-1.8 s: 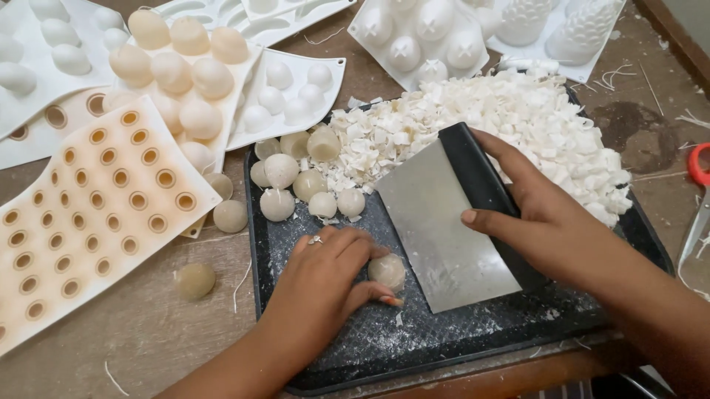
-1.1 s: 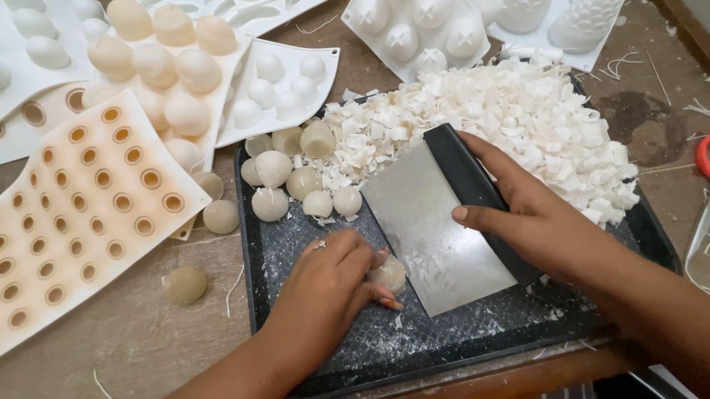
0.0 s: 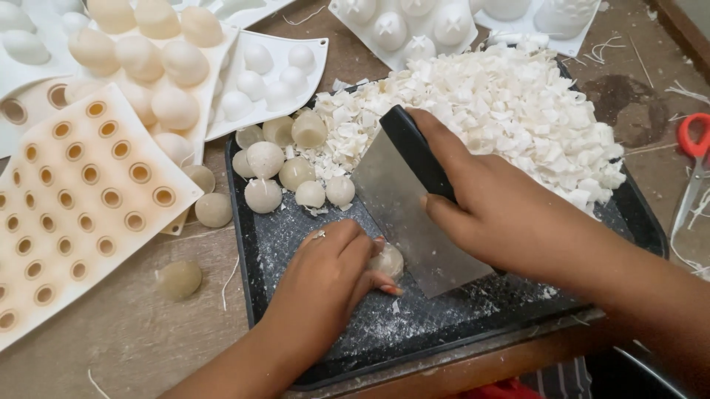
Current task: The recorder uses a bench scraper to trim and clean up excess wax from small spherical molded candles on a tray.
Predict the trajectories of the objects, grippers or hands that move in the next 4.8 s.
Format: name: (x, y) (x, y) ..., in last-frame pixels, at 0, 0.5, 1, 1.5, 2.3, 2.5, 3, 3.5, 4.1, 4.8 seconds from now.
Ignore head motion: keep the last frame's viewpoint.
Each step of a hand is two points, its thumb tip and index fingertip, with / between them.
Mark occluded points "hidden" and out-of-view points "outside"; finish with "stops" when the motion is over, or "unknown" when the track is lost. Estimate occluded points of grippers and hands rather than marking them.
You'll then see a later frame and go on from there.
metal bench scraper with black handle: (419, 204) (422, 217) (498, 203) (451, 223) (430, 222) (427, 222) (409, 218) (449, 184) (424, 203) (415, 205)
round beige wax candle: (386, 260) (386, 270) (390, 274) stops
left hand: (389, 284)/(378, 249) (390, 290)/(370, 260) (404, 303)/(369, 261) (396, 300)/(379, 269) (386, 289)/(384, 266) (386, 286)/(386, 268) (389, 292)/(384, 273) (395, 297)/(377, 278) (395, 295)/(377, 283) (390, 295)/(378, 286)
right hand: (419, 204)/(417, 109) (427, 212)/(422, 110) (511, 203)/(523, 107) (454, 225)/(465, 129) (437, 225)/(441, 130) (437, 228)/(440, 128) (417, 228)/(423, 133) (465, 199)/(491, 74) (433, 215)/(448, 102) (416, 205)/(418, 101)

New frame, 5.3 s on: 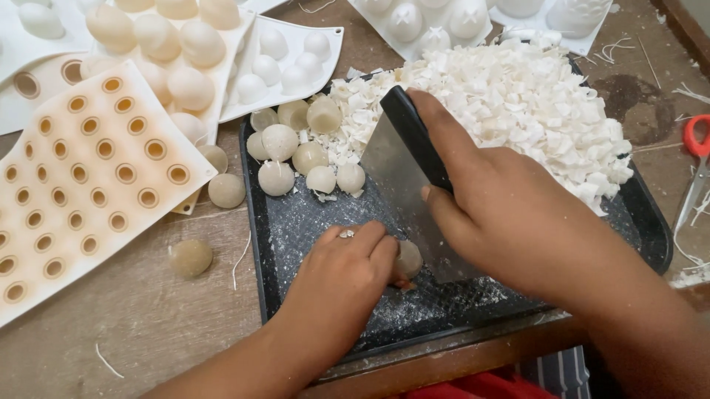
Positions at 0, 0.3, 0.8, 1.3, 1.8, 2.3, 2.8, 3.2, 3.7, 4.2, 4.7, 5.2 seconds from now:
metal bench scraper with black handle: (415, 186) (415, 189) (437, 164) (435, 178) (426, 179) (426, 183) (416, 187) (405, 184) (442, 148) (475, 153) (430, 191) (421, 193)
round beige wax candle: (406, 259) (407, 258) (409, 260) (410, 261) (412, 260) (411, 259) (410, 260) (415, 260) (417, 265) stops
left hand: (388, 276)/(387, 265) (395, 280)/(386, 267) (409, 281)/(388, 269) (416, 290)/(385, 267) (415, 290)/(387, 267) (415, 284)/(388, 271) (415, 286)/(390, 272) (410, 282)/(393, 266) (426, 294)/(392, 269) (397, 285)/(404, 256) (393, 285)/(405, 257) (399, 287)/(403, 261)
right hand: (424, 197)/(424, 91) (421, 194)/(424, 97) (453, 176)/(456, 76) (446, 192)/(454, 79) (438, 194)/(448, 84) (426, 183)/(430, 81) (424, 192)/(419, 93) (422, 202)/(410, 103) (456, 157)/(464, 53) (486, 166)/(509, 47) (437, 200)/(434, 92) (429, 206)/(427, 98)

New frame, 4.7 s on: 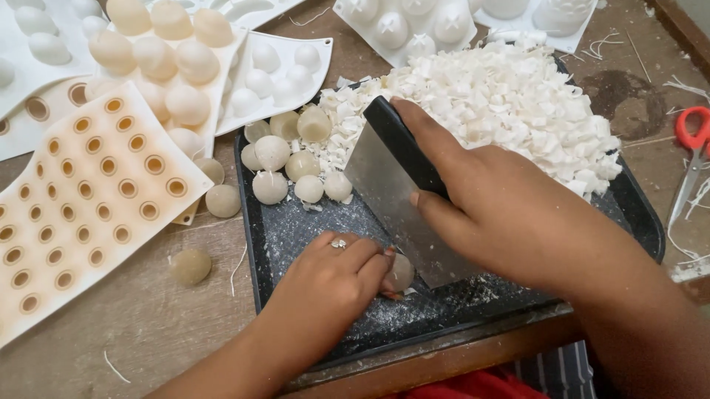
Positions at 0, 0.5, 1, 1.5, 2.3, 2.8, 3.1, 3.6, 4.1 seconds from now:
metal bench scraper with black handle: (406, 194) (398, 196) (377, 198) (410, 200) (391, 197) (383, 195) (427, 198) (499, 171) (502, 167)
round beige wax candle: (399, 272) (399, 271) (400, 274) (401, 275) (398, 268) (400, 273) (400, 277) (401, 283) (390, 286)
left hand: (376, 288)/(387, 259) (382, 289)/(385, 264) (378, 288)/(382, 270) (393, 294)/(379, 285) (394, 289)/(378, 283) (378, 288)/(380, 275) (399, 295)/(377, 287) (384, 301)/(406, 261) (377, 302)/(388, 270)
right hand: (412, 202)/(406, 97) (405, 208)/(400, 103) (393, 219)/(374, 122) (417, 205)/(417, 103) (401, 211)/(395, 111) (395, 216)/(384, 123) (433, 202)/(442, 111) (515, 176)/(535, 66) (524, 168)/(539, 86)

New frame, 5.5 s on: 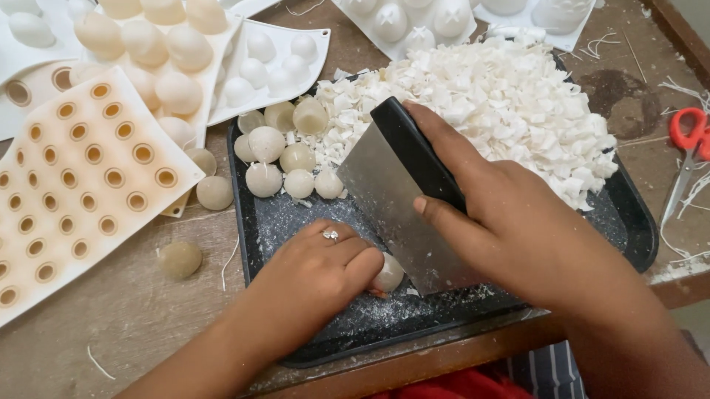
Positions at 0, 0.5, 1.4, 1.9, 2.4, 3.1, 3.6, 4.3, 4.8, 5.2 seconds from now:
metal bench scraper with black handle: (407, 199) (414, 202) (415, 204) (399, 206) (395, 211) (376, 199) (433, 203) (416, 204) (405, 203) (402, 202)
round beige wax candle: (387, 273) (395, 272) (396, 272) (393, 275) (392, 281) (397, 286) (395, 284) (393, 276) stops
left hand: (376, 291)/(364, 281) (383, 290)/(370, 282) (380, 288)/(369, 283) (378, 289)/(366, 284) (372, 293)/(366, 288) (377, 293)/(375, 287) (376, 300)/(369, 293) (377, 290)/(371, 286) (380, 288)/(376, 282) (377, 291)/(379, 283)
right hand: (421, 206)/(415, 106) (417, 209)/(418, 103) (416, 208)/(420, 103) (410, 219)/(409, 112) (413, 221)/(412, 122) (395, 223)/(384, 128) (443, 202)/(452, 113) (415, 199)/(429, 106) (409, 199)/(416, 111) (409, 201)/(417, 114)

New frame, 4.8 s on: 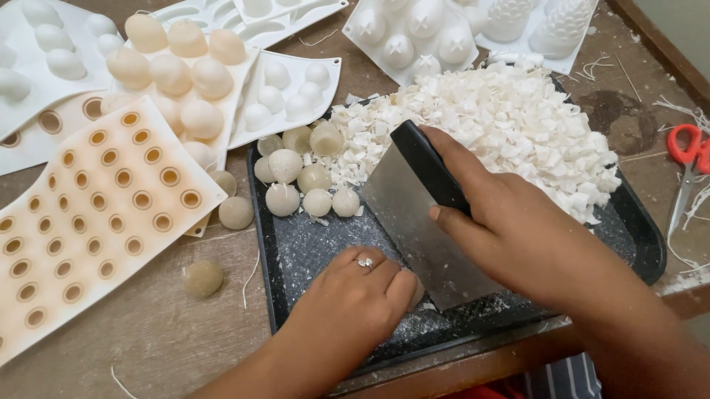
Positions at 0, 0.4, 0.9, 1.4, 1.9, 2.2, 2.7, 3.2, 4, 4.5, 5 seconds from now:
metal bench scraper with black handle: (424, 217) (420, 216) (403, 210) (482, 181) (441, 213) (423, 214) (409, 213) (411, 213) (401, 213) (458, 205) (440, 220)
left hand: (401, 301)/(397, 295) (398, 304)/(400, 296) (412, 300)/(401, 297) (410, 307)/(415, 265) (423, 308)/(406, 289) (406, 297)/(408, 280) (410, 297)/(408, 287) (412, 300)/(408, 281) (412, 301)/(403, 287) (426, 308)/(400, 300) (428, 307)/(406, 295)
right hand: (428, 213)/(431, 130) (427, 215)/(432, 133) (410, 221)/(409, 132) (483, 187)/(511, 81) (448, 221)/(449, 120) (432, 232)/(428, 129) (429, 250)/(419, 141) (421, 246)/(417, 138) (414, 229)/(402, 138) (462, 210)/(474, 114) (444, 229)/(446, 131)

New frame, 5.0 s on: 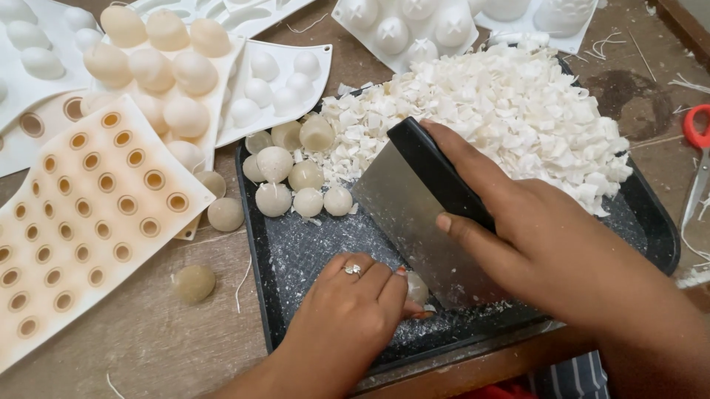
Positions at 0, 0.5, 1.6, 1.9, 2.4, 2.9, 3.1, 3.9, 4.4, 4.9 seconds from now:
metal bench scraper with black handle: (430, 217) (414, 222) (407, 201) (467, 163) (494, 145) (504, 138) (503, 138) (492, 145) (493, 145) (487, 144)
round beige wax candle: (415, 288) (415, 289) (413, 301) stops
small round off-white wax candle: (308, 202) (308, 202) (303, 218) (307, 219) (307, 219) (307, 219) (311, 221) (285, 177) hidden hidden
left hand: (419, 308)/(396, 295) (417, 310)/(396, 294) (419, 321)/(391, 313) (422, 333)/(389, 303) (351, 215)/(353, 189) (296, 141)/(296, 105) (324, 255)/(332, 210) (287, 160)/(294, 126) (332, 183)/(334, 165) (336, 125)/(334, 107)
right hand: (434, 226)/(435, 122) (420, 241)/(405, 131) (422, 205)/(427, 113) (479, 166)/(498, 57) (505, 151)/(541, 53) (517, 143)/(555, 45) (515, 146)/(555, 48) (507, 149)/(544, 57) stops

